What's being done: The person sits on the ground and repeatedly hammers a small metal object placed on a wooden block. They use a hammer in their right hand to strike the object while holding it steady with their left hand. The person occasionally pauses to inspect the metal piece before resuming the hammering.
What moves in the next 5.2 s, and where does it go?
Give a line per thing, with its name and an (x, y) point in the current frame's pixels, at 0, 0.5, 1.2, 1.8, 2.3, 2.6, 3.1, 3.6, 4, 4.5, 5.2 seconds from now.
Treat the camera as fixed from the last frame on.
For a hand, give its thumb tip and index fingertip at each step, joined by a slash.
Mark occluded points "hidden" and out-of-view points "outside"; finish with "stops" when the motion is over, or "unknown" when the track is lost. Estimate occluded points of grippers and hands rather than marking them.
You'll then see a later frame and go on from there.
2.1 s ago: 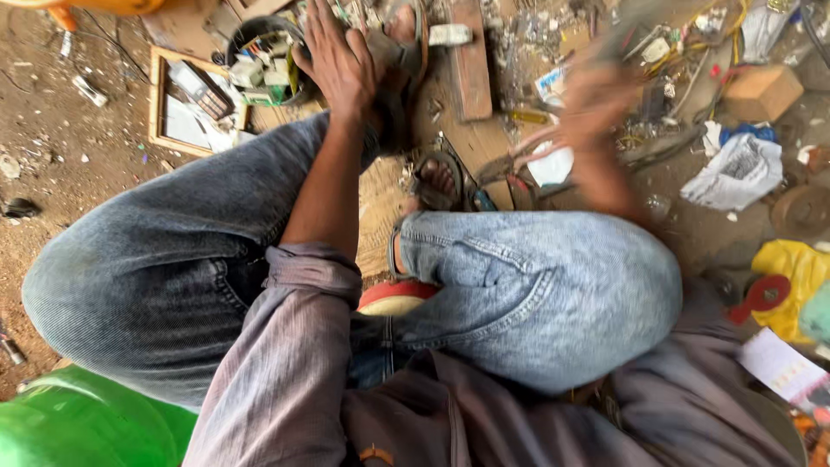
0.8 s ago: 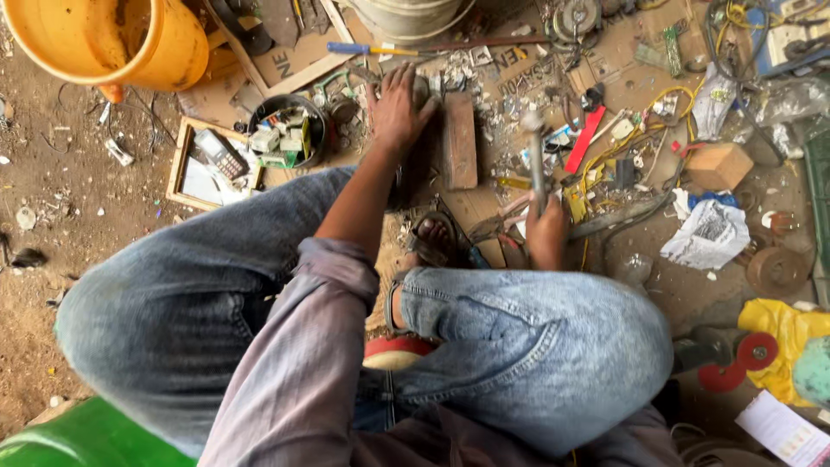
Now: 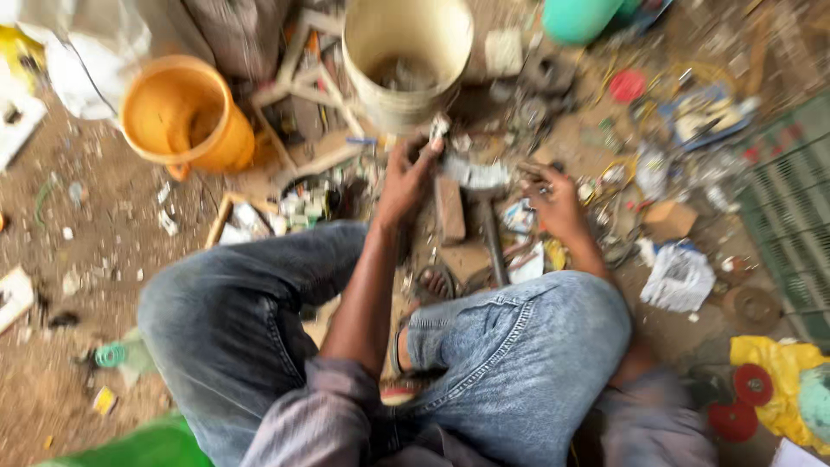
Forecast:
curved whitish metal piece: (460, 166) (303, 270) (430, 134) (400, 94) (341, 128) (347, 144) (372, 175) (373, 216) (401, 202) (416, 188) (416, 178)
reddish-brown rectangular block: (450, 209) (450, 209) (450, 209) (450, 209) (450, 209) (431, 194) (427, 176) (429, 187) stops
left hand: (439, 146)/(441, 134) (447, 130)/(476, 120) (468, 138)/(503, 142) (457, 141)/(470, 132) (362, 165)/(349, 152) (364, 177)/(350, 164) (386, 205)/(379, 194) (382, 203)/(377, 194) (391, 210)/(387, 188) (380, 189)/(388, 184) (388, 187)/(399, 173)
right hand: (522, 191)/(521, 173) (476, 260)/(473, 170) (496, 212)/(504, 160) (485, 221)/(488, 153) (445, 221)/(465, 199) (417, 213)/(441, 205) (418, 201)/(442, 197) (472, 113)/(477, 113) (496, 155)/(497, 153) (486, 201)/(496, 202) (463, 228)/(474, 231)

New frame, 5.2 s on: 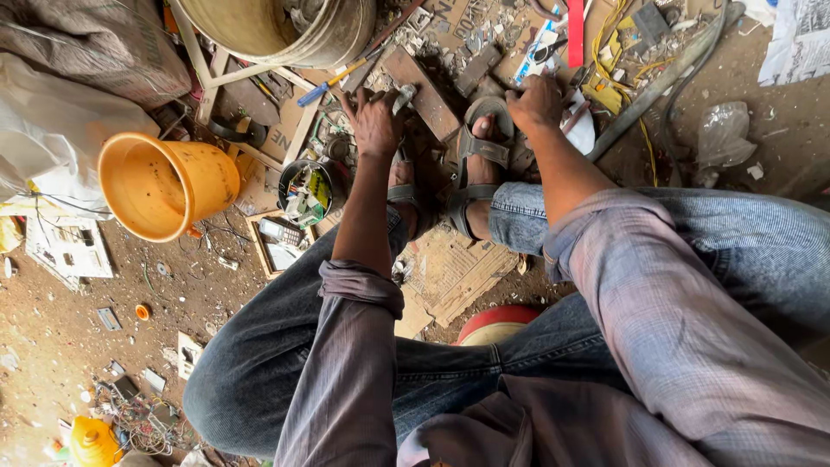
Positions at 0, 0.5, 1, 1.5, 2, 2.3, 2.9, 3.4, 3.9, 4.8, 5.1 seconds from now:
hammer: (493, 84) (503, 86) (449, 34) (435, 92) (448, 75) (464, 79) (455, 75) (463, 84) (462, 73) (459, 51) (449, 55)
curved whitish metal piece: (402, 97) (409, 98) (415, 92) (417, 98) (421, 89) (419, 96) (422, 97) (432, 97) (424, 101) (413, 86) (409, 76)
left hand: (395, 113)/(396, 90) (409, 107)/(405, 89) (415, 112)/(408, 88) (419, 109)/(413, 94) (421, 108)/(411, 99) (421, 110)/(416, 93) (424, 113)/(410, 84) (419, 108)/(408, 100) (354, 91)/(346, 83) (411, 107)/(408, 86) (414, 94)/(407, 72)
right hand: (508, 93)/(525, 87) (524, 123)/(531, 95) (472, 69)/(491, 67) (464, 106)/(481, 106) (473, 91)/(494, 90) (486, 96)/(509, 93) (484, 97)/(510, 84) (490, 90)/(512, 77) (516, 46)/(538, 36) (499, 65)/(522, 58) (491, 71)/(512, 61)

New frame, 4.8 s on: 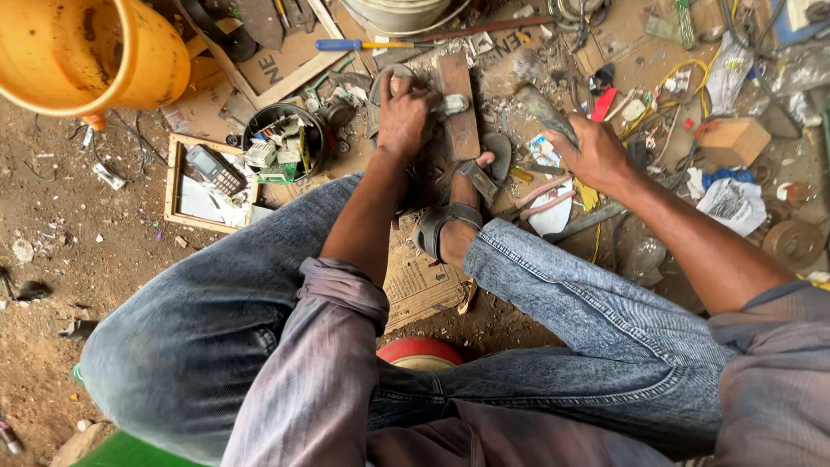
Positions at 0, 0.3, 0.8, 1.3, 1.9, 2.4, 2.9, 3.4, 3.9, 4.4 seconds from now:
hammer: (547, 114) (532, 116) (533, 104) (518, 111) (518, 113) (508, 105) (506, 102) (543, 102) (586, 103) (544, 108)
left hand: (431, 121)/(438, 100) (442, 111)/(446, 87) (437, 108)/(444, 93) (435, 108)/(442, 96) (425, 107)/(446, 72) (400, 84)/(378, 41) (390, 87)/(367, 55) (372, 101)/(352, 86) (408, 109)/(394, 82) (417, 102)/(431, 93)
right hand: (547, 136)/(564, 140) (538, 137)/(553, 137) (542, 132)/(557, 140) (523, 138)/(538, 147) (536, 138)/(544, 139) (520, 130)/(542, 135) (519, 126)/(541, 136) (572, 163)/(582, 167) (591, 136)/(609, 144) (556, 136)/(574, 144)

